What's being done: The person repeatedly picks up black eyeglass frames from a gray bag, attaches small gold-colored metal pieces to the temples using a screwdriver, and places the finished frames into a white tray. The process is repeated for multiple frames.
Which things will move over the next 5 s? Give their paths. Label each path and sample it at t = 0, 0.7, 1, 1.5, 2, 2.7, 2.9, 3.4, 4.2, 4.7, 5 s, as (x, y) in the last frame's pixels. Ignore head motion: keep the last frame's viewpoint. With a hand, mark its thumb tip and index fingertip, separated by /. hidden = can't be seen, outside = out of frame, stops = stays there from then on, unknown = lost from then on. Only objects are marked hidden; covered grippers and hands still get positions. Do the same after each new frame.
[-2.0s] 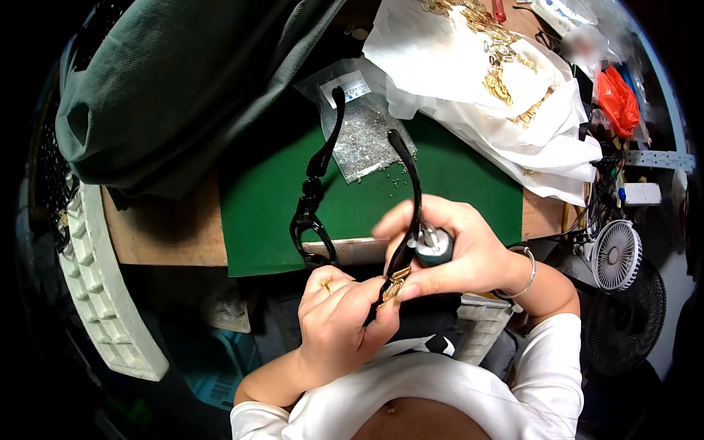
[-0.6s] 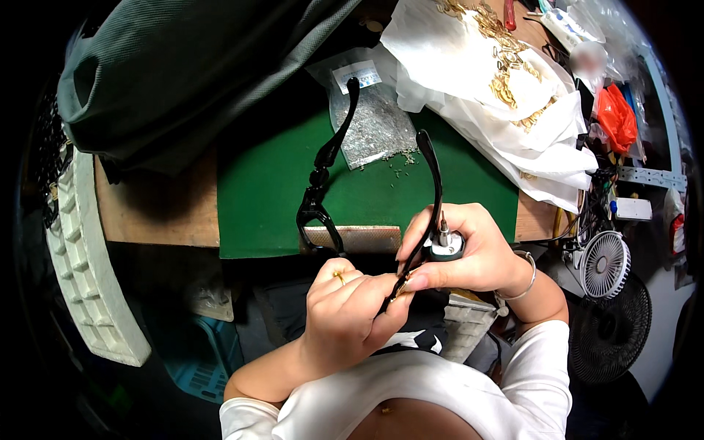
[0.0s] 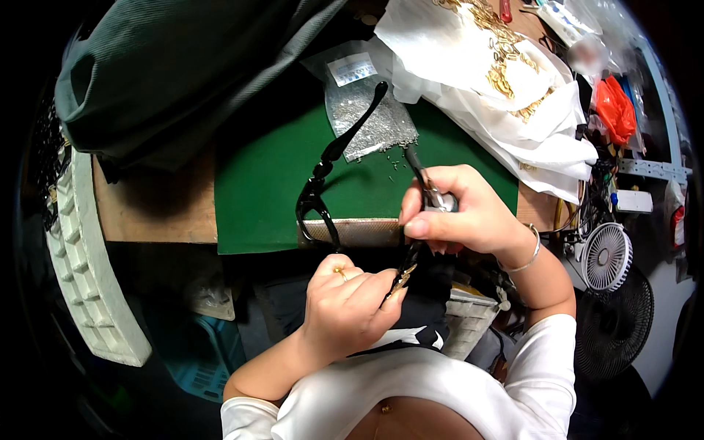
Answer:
black eyeglass frame: (336, 246) (339, 231) (335, 241) (356, 228) (344, 234) (330, 244) (326, 242) (280, 209) (357, 319) (385, 322) (376, 327)
green and red electric screwdriver: (442, 205) (450, 243) (419, 218) (428, 225) (433, 237) (447, 242) (443, 239) (435, 219) hidden hidden hidden
gold metal ornament: (403, 278) (385, 283) (376, 284) (361, 286) (377, 278) (395, 275) (402, 275) (269, 265) (298, 260) (312, 257) hidden
left hand: (396, 288)/(392, 278) (395, 281)/(387, 270) (376, 277)/(371, 271) (370, 288)/(360, 279) (376, 283)/(374, 270) (393, 277)/(392, 265) (396, 282)/(394, 270) (284, 282)/(285, 261) (225, 243)/(257, 274) (295, 219)/(341, 211) (303, 216)/(338, 205)
right hand: (407, 230)/(409, 221) (401, 277)/(415, 256) (372, 240)/(389, 241) (377, 262)/(376, 226) (390, 279)/(387, 244) (405, 271)/(405, 242) (404, 272)/(405, 250) (405, 252)/(391, 188) (421, 200)/(415, 170) (416, 196)/(405, 165) (416, 195)/(400, 166)

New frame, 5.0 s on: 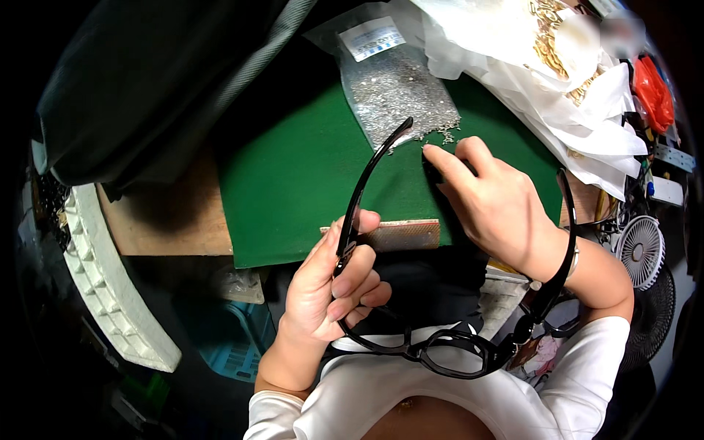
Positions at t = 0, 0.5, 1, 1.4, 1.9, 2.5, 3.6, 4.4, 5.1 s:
black eyeglass frame: (412, 351) (417, 364) (418, 351) (420, 353) (450, 339) (415, 335) (435, 337) (438, 299) (241, 255)
green and red electric screwdriver: hidden (437, 296) (451, 304) (452, 298) hidden hidden (452, 291) (461, 273) (444, 185)
gold metal ornament: hidden hidden hidden hidden (392, 294) hidden hidden (374, 262) hidden
left hand: (326, 224)/(367, 211) (339, 226)/(384, 223) (349, 234)/(394, 227) (356, 227)/(395, 221) (351, 253)/(394, 252) (335, 232)/(381, 199) (352, 237)/(400, 211) (373, 251)/(390, 214) (186, 203)/(175, 179)
right hand: (458, 190)/(440, 157) (417, 280)/(382, 270) (416, 274)/(396, 271) (420, 278)/(402, 266) (461, 194)/(454, 166) (463, 198)/(450, 173) (423, 274)/(400, 274) (440, 250)/(415, 236) (427, 192)/(423, 179)

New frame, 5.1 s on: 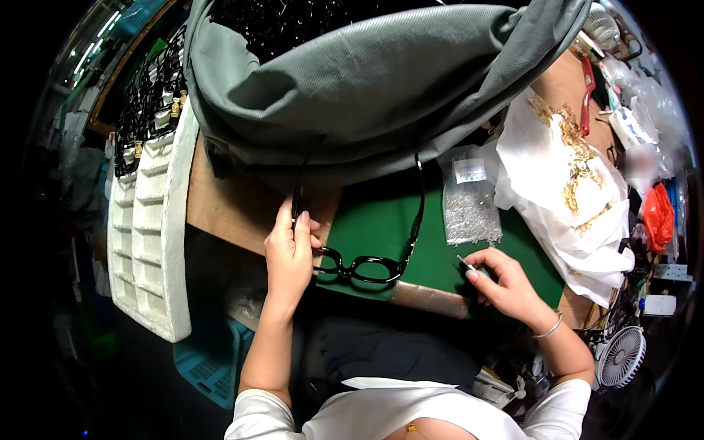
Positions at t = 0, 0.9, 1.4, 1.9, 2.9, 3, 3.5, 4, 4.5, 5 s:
black eyeglass frame: (345, 271) (348, 248) stops
black eyeglass frame: hidden hidden hidden (415, 357) (449, 288) (458, 295) (451, 302) (449, 306) (440, 302) (465, 357)
green and red electric screwdriver: (482, 275) (495, 271) (501, 282) (572, 202) (620, 186) (587, 262) (528, 303) (525, 297) (498, 284) (500, 283)
gold metal ornament: hidden hidden hidden hidden (594, 176) (547, 276) (484, 309) (475, 320) (393, 311) (420, 322)
left hand: (303, 217)/(298, 194) (261, 73)/(234, 39) outside (179, 314)/(386, 187) (447, 342)/(444, 301) (459, 340)/(459, 297) (474, 323)/(482, 305) (460, 327)/(466, 314) (414, 325)/(384, 271) (415, 292)/(423, 317)
right hand: (471, 277)/(469, 269) (480, 277)/(479, 262) (480, 288)/(481, 266) (563, 199)/(563, 197) (596, 180)/(596, 182) (564, 267)/(563, 258) (493, 314)/(510, 298) (498, 317)/(494, 282) (484, 297)/(502, 260) (497, 290)/(495, 267)

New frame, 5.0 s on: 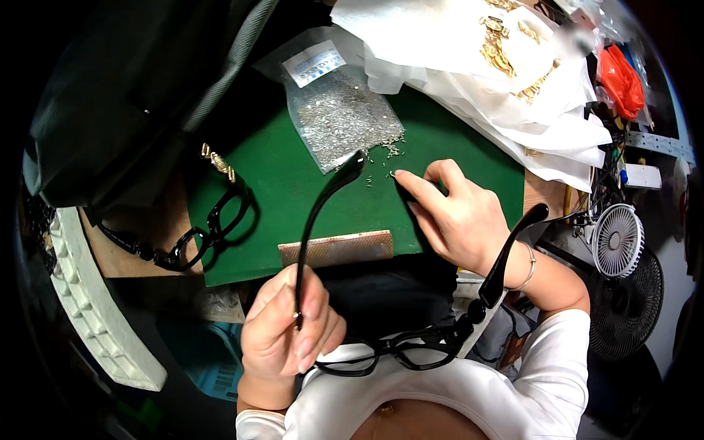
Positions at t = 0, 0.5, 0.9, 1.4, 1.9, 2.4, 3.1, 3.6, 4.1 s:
black eyeglass frame: (385, 346) (390, 339) (385, 353) (389, 350) (390, 350) (403, 337) (385, 333) (401, 333) (400, 328)
green and red electric screwdriver: (427, 199) (430, 195) (403, 307) (419, 307) (414, 303) hidden hidden (411, 296) (410, 294)
gold metal ornament: (297, 319) (309, 295) hidden hidden hidden (324, 293) hidden hidden hidden
left hand: (273, 280)/(301, 308) (291, 262)/(339, 232) (303, 259)/(350, 232) (316, 251)/(358, 231) (322, 246)/(363, 227) (306, 247)/(339, 270) (300, 243)/(344, 215) (313, 247)/(353, 224) (322, 240)/(360, 220)
right hand: (427, 207)/(411, 179) (428, 209)/(410, 179) (383, 288)/(348, 281) (383, 280)/(360, 275) (384, 280)/(366, 275) (419, 205)/(411, 181) (410, 220)/(395, 199) (379, 275)/(359, 277) (376, 267)/(362, 263)

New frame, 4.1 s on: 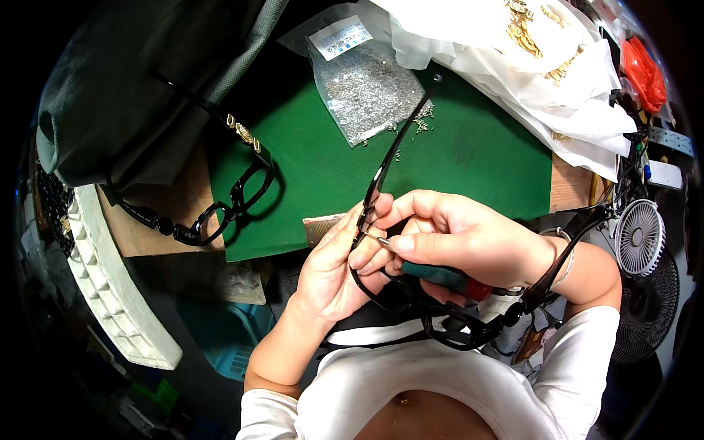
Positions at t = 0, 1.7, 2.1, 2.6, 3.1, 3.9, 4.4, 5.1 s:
black eyeglass frame: (424, 308) (364, 226) (364, 246) (355, 245) (356, 251) (330, 268) (408, 332) (402, 331)
green and red electric screwdriver: (436, 273) (533, 14) (585, 96) (494, 229) (480, 220) hidden hidden hidden
gold metal ornament: hidden hidden (546, 138) (417, 266) (412, 279) (248, 297) (324, 304) (318, 275)
left hand: (347, 214)/(386, 195) (399, 300)/(391, 247) (393, 301)/(388, 258) (411, 277)/(412, 240) (410, 280)/(408, 262) (229, 296)/(255, 270) (308, 265)/(341, 272) (300, 244)/(348, 211)
right hand: (402, 242)/(387, 239) (511, 11)/(526, 14) (551, 108)/(532, 90) (434, 261)/(447, 237) (428, 277)/(420, 223) (445, 183)/(431, 147) (439, 171)/(424, 137) (439, 171)/(423, 138)

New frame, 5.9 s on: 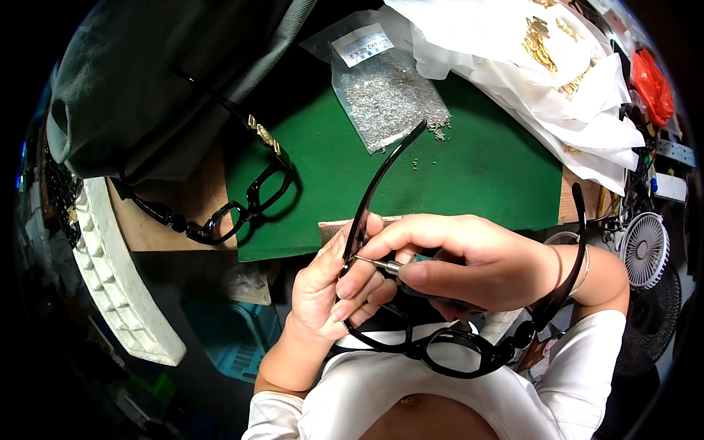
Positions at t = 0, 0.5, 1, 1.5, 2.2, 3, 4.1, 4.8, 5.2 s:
black eyeglass frame: (249, 212) (249, 212) (249, 212) (249, 212) (249, 212) (249, 212) (249, 212) (237, 205) (143, 300)
black eyeglass frame: (415, 349) (416, 346) (412, 350) (433, 314) (417, 324) (429, 330) (278, 278) (247, 218) (151, 313)
green and red electric screwdriver: (438, 290) (446, 294) (466, 240) hidden hidden (442, 297) (462, 190) (451, 199) (456, 190)
gold metal ornament: (264, 134) (264, 134) (264, 134) (264, 134) (264, 134) (264, 134) (264, 134) (267, 144) (144, 292)
gold metal ornament: hidden hidden hidden hidden hidden hidden hidden (290, 167) (172, 292)
gold metal ornament: hidden hidden (334, 303) (348, 279) (341, 260) hidden hidden hidden hidden
left hand: (330, 237)/(376, 215) (345, 235)/(388, 213) (325, 239)/(373, 249) (327, 278)/(374, 234) (334, 240)/(375, 204) (345, 242)/(388, 215) (200, 281)/(188, 258) (265, 216)/(252, 183) (159, 309)/(153, 307)
right hand: (406, 275)/(380, 274) (413, 258)/(390, 257) (439, 253)/(418, 220) (452, 201)/(442, 170) (451, 195)/(434, 166) (409, 276)/(387, 271) (440, 197)/(434, 172) (433, 207)/(431, 183) (435, 197)/(430, 178)

